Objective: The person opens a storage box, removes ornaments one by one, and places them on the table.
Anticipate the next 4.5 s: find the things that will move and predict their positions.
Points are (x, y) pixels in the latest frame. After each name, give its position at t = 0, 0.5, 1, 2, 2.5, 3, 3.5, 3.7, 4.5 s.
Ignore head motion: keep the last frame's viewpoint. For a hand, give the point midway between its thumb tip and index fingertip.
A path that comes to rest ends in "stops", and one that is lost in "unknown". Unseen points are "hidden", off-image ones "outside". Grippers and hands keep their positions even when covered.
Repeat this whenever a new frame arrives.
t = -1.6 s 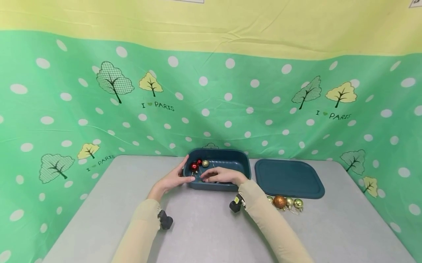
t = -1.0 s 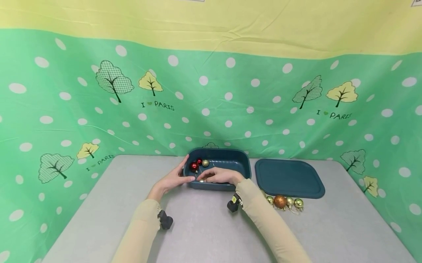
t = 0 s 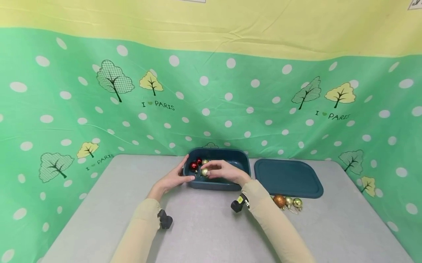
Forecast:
small pale gold ball ornament: (204, 172) (218, 172) (229, 177) (256, 192) (266, 199) (283, 199) (304, 198) (309, 197) (308, 203)
right hand: (201, 173) (213, 172) (224, 177) (252, 192) (263, 199) (281, 198) (303, 196) (308, 196) (308, 203)

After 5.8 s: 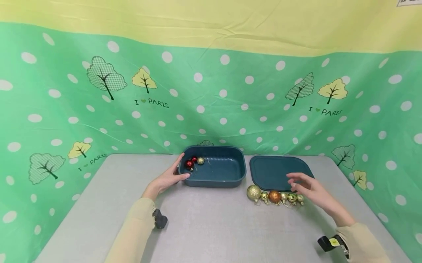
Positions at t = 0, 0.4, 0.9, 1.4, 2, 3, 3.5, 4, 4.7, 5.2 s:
larger shiny red ball ornament: (189, 164) (189, 164) (189, 164) (189, 164) (189, 164) (189, 164) (189, 164) (188, 170) (191, 166) (204, 162)
right hand: (289, 181) (271, 179) (250, 176) (232, 168) (210, 167) (189, 164) (185, 164) (184, 172) (186, 169) (199, 163)

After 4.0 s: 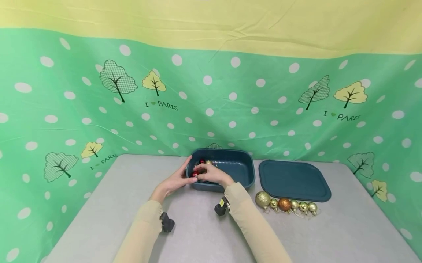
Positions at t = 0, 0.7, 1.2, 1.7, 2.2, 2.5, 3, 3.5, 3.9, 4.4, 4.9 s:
larger shiny red ball ornament: (196, 173) (199, 169) (212, 165) (223, 167) (235, 170) (243, 174) (256, 183) (267, 192) (270, 202) (269, 210) (268, 218)
right hand: (192, 175) (193, 172) (207, 166) (220, 167) (232, 171) (239, 175) (252, 185) (264, 195) (266, 205) (266, 213) (264, 221)

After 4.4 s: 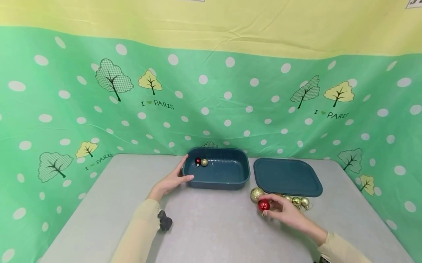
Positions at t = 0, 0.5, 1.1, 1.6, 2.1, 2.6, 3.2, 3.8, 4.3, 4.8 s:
larger shiny red ball ornament: (264, 205) (263, 213) (262, 211) (256, 216) (256, 216) (257, 213) stops
right hand: (260, 208) (259, 216) (258, 213) (259, 214) (260, 217) (256, 215) (259, 213) (264, 206) (259, 194) (251, 180)

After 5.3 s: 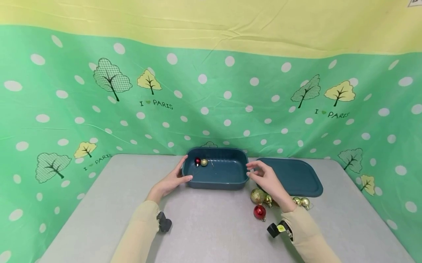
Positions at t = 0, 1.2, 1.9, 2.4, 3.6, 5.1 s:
right hand: (245, 170) (216, 160) (201, 161) (198, 160) (196, 170) (196, 167)

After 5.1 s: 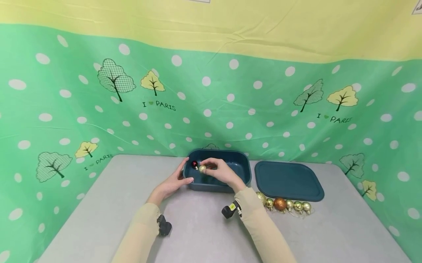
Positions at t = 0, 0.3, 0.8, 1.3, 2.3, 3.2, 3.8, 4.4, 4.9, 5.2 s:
small glittery gold ball ornament: (202, 169) (208, 167) (220, 169) (236, 173) (254, 205) (271, 218) stops
right hand: (198, 169) (203, 168) (216, 169) (232, 173) (252, 207) (270, 220) (270, 222) (276, 215) (266, 208) (258, 202)

